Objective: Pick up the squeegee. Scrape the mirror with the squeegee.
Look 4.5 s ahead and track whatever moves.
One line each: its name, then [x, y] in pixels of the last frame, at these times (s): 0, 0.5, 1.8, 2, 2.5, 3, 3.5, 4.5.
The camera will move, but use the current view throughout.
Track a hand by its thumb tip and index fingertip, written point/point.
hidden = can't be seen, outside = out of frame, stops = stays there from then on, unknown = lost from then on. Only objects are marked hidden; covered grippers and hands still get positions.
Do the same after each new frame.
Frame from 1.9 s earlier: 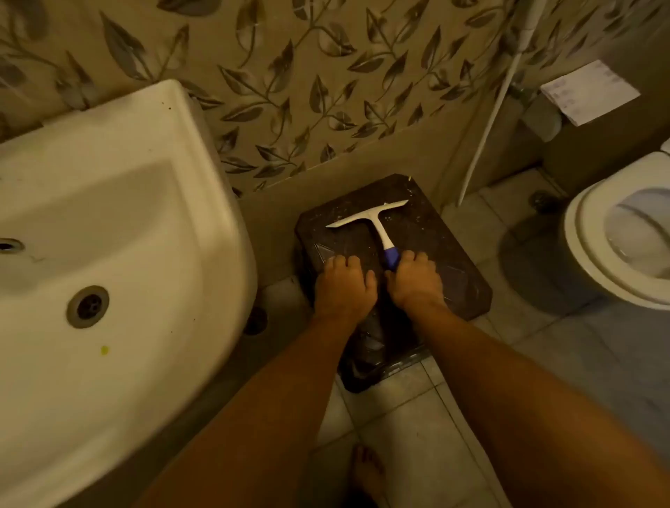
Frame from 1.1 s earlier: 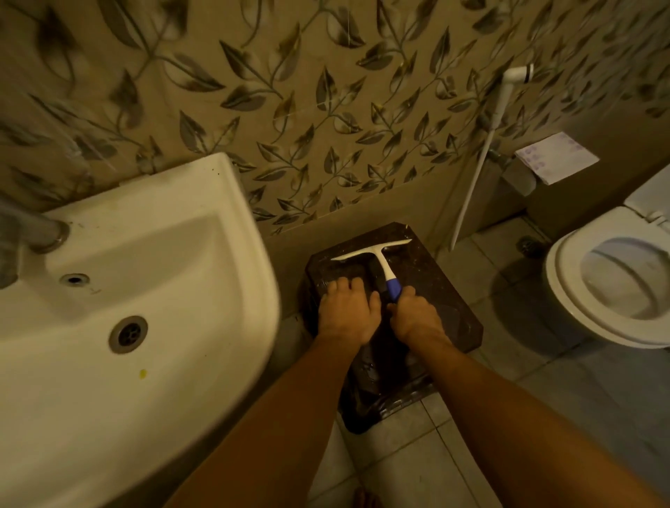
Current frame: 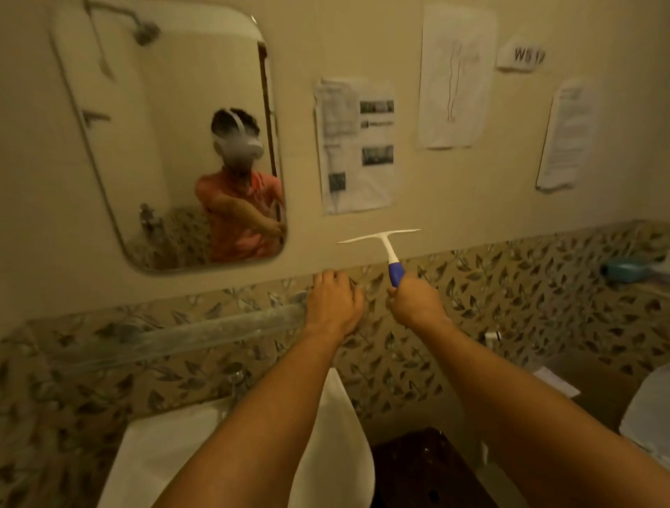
white squeegee with blue handle: [393, 259] [312, 123] [221, 23] [226, 31] [233, 63] [246, 124] [225, 39] [221, 76]
left hand: [356, 285]/[342, 279] [249, 191]/[240, 180] [170, 171]/[145, 134] [169, 174]/[144, 134] [170, 181]/[142, 143] [173, 192]/[142, 145] [177, 195]/[144, 145] [178, 201]/[142, 144]
right hand: [390, 290]/[403, 286] [300, 168]/[321, 157] [207, 65]/[226, 46] [213, 75]/[233, 47] [219, 101]/[240, 77] [236, 162]/[253, 138] [215, 81]/[217, 17] [207, 113]/[214, 67]

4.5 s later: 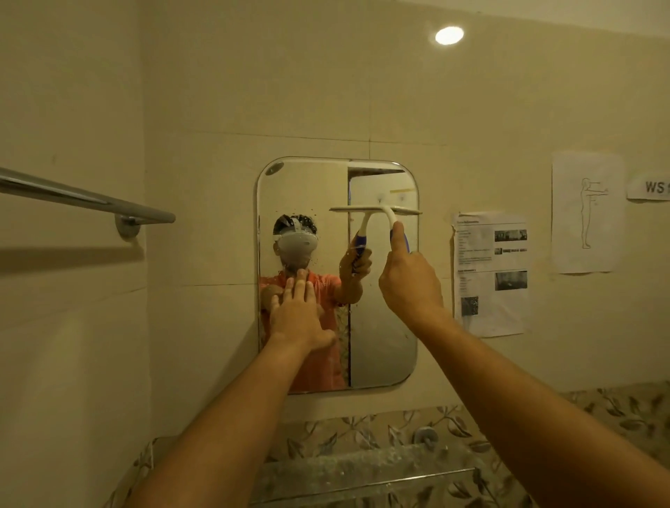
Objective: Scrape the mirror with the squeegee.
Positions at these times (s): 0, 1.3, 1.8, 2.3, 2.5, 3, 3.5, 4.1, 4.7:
white squeegee with blue handle: [395, 224] [355, 185] [349, 245] [345, 209] [324, 173] [305, 177] [299, 221] [295, 268] [300, 170]
left hand: [334, 331]/[308, 276] [332, 333]/[308, 276] [334, 328]/[308, 276] [318, 336]/[298, 277] [307, 336]/[290, 279] [306, 340]/[287, 279] [307, 338]/[283, 275] [306, 336]/[287, 278] [301, 344]/[287, 282]
right hand: [389, 259]/[401, 221] [345, 224]/[359, 179] [340, 287]/[356, 244] [332, 246]/[345, 210] [314, 217]/[327, 165] [298, 221]/[311, 170] [287, 266]/[301, 217] [277, 303]/[297, 263] [297, 208]/[303, 158]

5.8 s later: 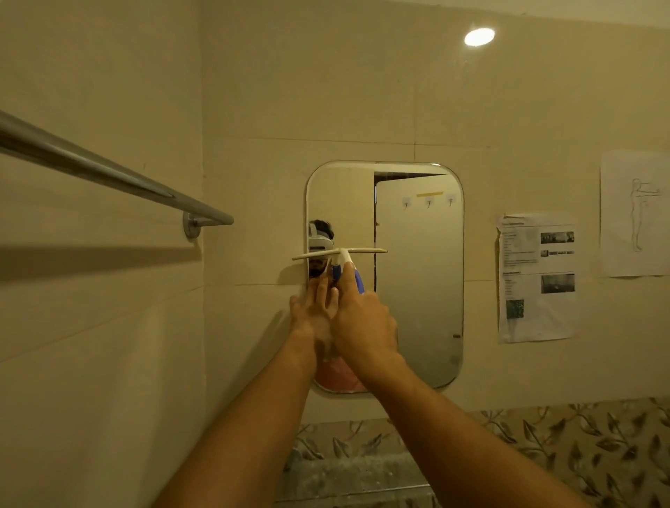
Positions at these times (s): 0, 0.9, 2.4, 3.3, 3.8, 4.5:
white squeegee with blue handle: [349, 264] [369, 182] [386, 168] [383, 247] [395, 268] [410, 172]
right hand: [340, 296]/[353, 257] [364, 223]/[373, 173] [380, 203]/[387, 152] [374, 286]/[389, 239] [390, 299]/[396, 256] [405, 209]/[412, 162]

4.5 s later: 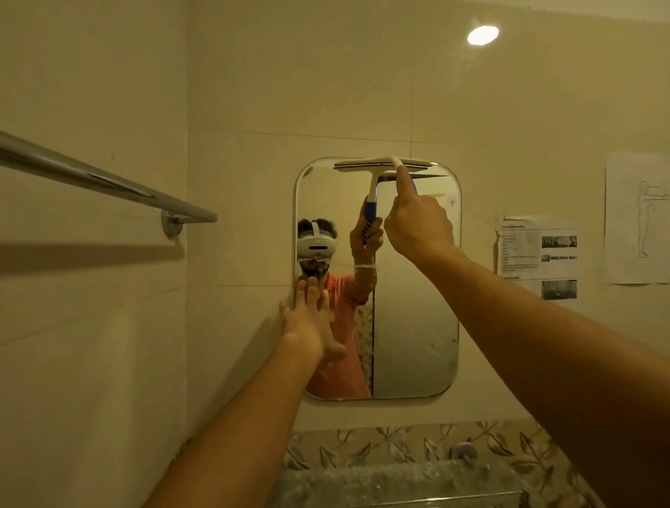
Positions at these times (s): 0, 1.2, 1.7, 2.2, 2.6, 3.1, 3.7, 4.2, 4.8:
white squeegee with blue handle: [403, 173] [440, 243] [453, 172] [457, 223] [457, 275] [471, 224] [467, 170] [467, 195] [467, 259]
right hand: [397, 211]/[405, 162] [433, 272]/[444, 233] [449, 204]/[458, 161] [448, 257]/[462, 215] [453, 310]/[467, 269] [469, 250]/[477, 215] [468, 185]/[467, 163] [467, 216]/[470, 184] [465, 285]/[470, 252]

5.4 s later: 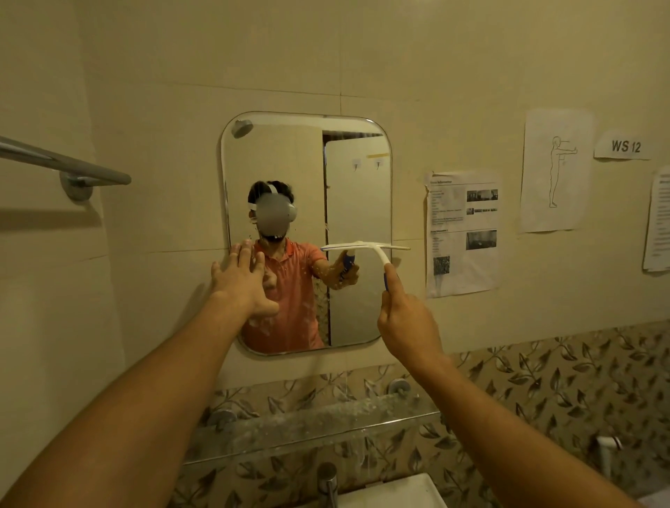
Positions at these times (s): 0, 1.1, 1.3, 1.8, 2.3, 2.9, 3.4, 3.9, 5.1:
white squeegee with blue handle: [386, 264] [394, 321] [394, 325] [391, 338] [390, 362] [387, 235] [348, 145] [344, 179] [348, 297]
left hand: [273, 307]/[259, 249] [273, 308]/[260, 251] [273, 306]/[259, 251] [271, 304]/[258, 253] [273, 299]/[259, 252] [279, 281]/[262, 235] [268, 293]/[253, 237] [267, 296]/[254, 240] [272, 319]/[254, 267]
right hand: [386, 295]/[393, 259] [392, 354]/[404, 315] [392, 358]/[404, 321] [390, 371]/[403, 334] [388, 396]/[400, 359] [383, 264]/[391, 227] [344, 176]/[353, 132] [339, 214]/[348, 169] [345, 335]/[356, 291]

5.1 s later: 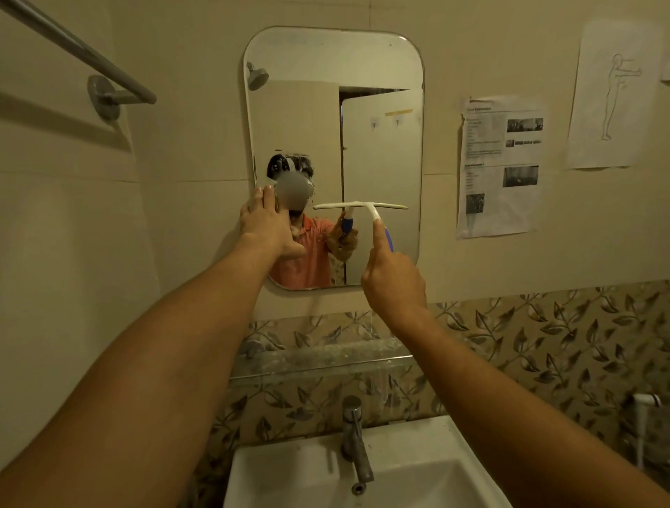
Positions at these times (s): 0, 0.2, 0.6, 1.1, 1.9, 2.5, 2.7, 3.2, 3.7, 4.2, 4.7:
white squeegee with blue handle: [377, 220] [378, 232] [380, 248] [380, 265] [384, 302] [378, 229] [349, 174] [301, 68] [290, 66] [290, 104] [291, 137]
left hand: [298, 249]/[280, 197] [298, 250]/[281, 202] [299, 252]/[279, 197] [300, 255]/[279, 199] [299, 264]/[278, 213] [269, 223]/[259, 191] [264, 224]/[256, 183] [273, 237]/[261, 177] [275, 241]/[258, 181] [274, 245]/[256, 188] [279, 252]/[258, 198]
right hand: [373, 259]/[385, 214] [376, 273]/[387, 228] [378, 289]/[389, 242] [376, 307]/[389, 260] [387, 343]/[395, 300] [378, 267]/[388, 219] [347, 212]/[357, 166] [298, 120]/[304, 57] [290, 119]/[294, 57] [289, 148]/[296, 93] [286, 179]/[296, 127]

